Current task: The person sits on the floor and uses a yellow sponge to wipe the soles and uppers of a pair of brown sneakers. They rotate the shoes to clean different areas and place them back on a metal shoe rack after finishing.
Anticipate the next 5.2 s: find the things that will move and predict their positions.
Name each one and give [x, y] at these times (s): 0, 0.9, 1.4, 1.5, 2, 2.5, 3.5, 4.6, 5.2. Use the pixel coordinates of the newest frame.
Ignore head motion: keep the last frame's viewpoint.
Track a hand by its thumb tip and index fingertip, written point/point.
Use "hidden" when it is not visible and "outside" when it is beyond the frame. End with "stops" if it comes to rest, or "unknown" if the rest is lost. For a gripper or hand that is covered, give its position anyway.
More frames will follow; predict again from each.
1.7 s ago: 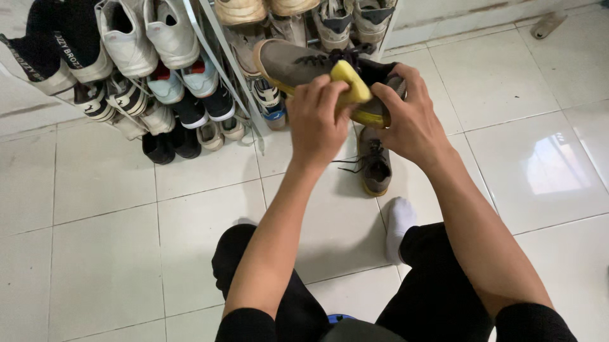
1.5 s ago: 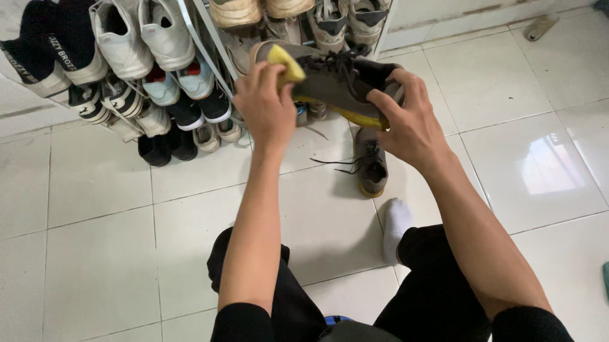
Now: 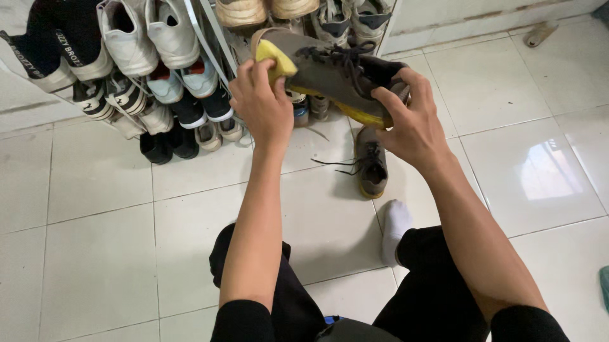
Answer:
yellow sponge: [275, 60] [330, 74] [279, 67] [283, 70] [285, 68] [339, 85] [284, 58] [379, 114] [350, 91]
brown sneaker with yellow sole: [330, 74] [337, 77] [334, 87] [334, 90] [332, 90] [330, 81] [336, 92] [337, 81] [334, 93]
left hand: [282, 79]/[272, 63] [339, 89]/[325, 76] [290, 73]/[276, 64] [293, 78]/[281, 70] [297, 83]/[283, 71] [344, 105]/[332, 90] [289, 77]/[281, 63] [373, 130]/[373, 118] [357, 106]/[347, 85]
right hand: [379, 127]/[375, 90] [380, 131]/[380, 92] [379, 134]/[373, 95] [379, 135]/[371, 96] [374, 137]/[372, 96] [374, 134]/[378, 91] [371, 139]/[383, 88] [369, 136]/[387, 80] [372, 140]/[370, 100]

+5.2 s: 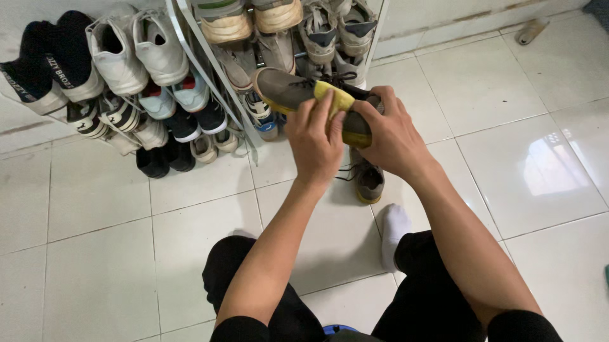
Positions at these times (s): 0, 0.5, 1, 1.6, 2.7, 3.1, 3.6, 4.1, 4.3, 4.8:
yellow sponge: [333, 98] [257, 82] [258, 87] [227, 98] [256, 93] [321, 102] [321, 92] [255, 80] [327, 96] [249, 81]
brown sneaker with yellow sole: [318, 101] [312, 104] [315, 103] [300, 114] [302, 104] [308, 97] [309, 98] [320, 110] [316, 113] [320, 111]
left hand: [341, 112]/[330, 92] [264, 93]/[258, 81] [269, 98]/[256, 84] [247, 104]/[216, 91] [276, 100]/[253, 89] [321, 119]/[310, 103] [327, 108]/[319, 90] [263, 94]/[255, 79] [333, 113]/[329, 96] [256, 90]/[247, 76]
right hand: [359, 145]/[354, 106] [370, 146]/[349, 122] [369, 137]/[355, 124] [343, 155]/[344, 115] [355, 125]/[361, 101] [355, 117]/[370, 91] [337, 126]/[361, 88] [349, 131]/[372, 92] [341, 134]/[364, 96] [352, 130]/[373, 91]

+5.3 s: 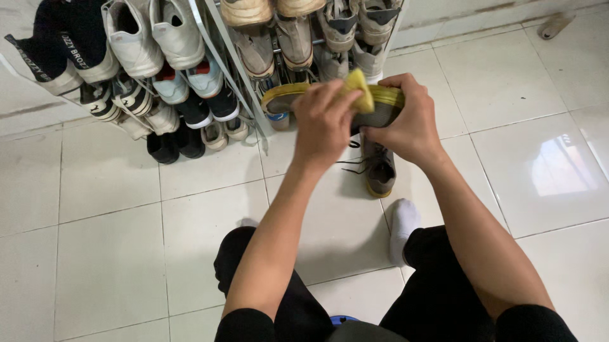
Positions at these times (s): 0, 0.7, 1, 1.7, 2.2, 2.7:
yellow sponge: [358, 91] [380, 105] [333, 92] [321, 90] [360, 96] [357, 92]
brown sneaker with yellow sole: [335, 107] [335, 115] [352, 114] [351, 113] [343, 122] [339, 115]
left hand: [358, 110]/[360, 93] [368, 122]/[376, 107] [330, 108]/[333, 93] [323, 106]/[323, 92] [354, 112]/[358, 99] [354, 112]/[353, 98]
right hand: [367, 129]/[387, 85] [367, 134]/[385, 84] [375, 132]/[401, 75] [376, 131]/[410, 61] [362, 136]/[397, 67] [378, 119]/[401, 83]

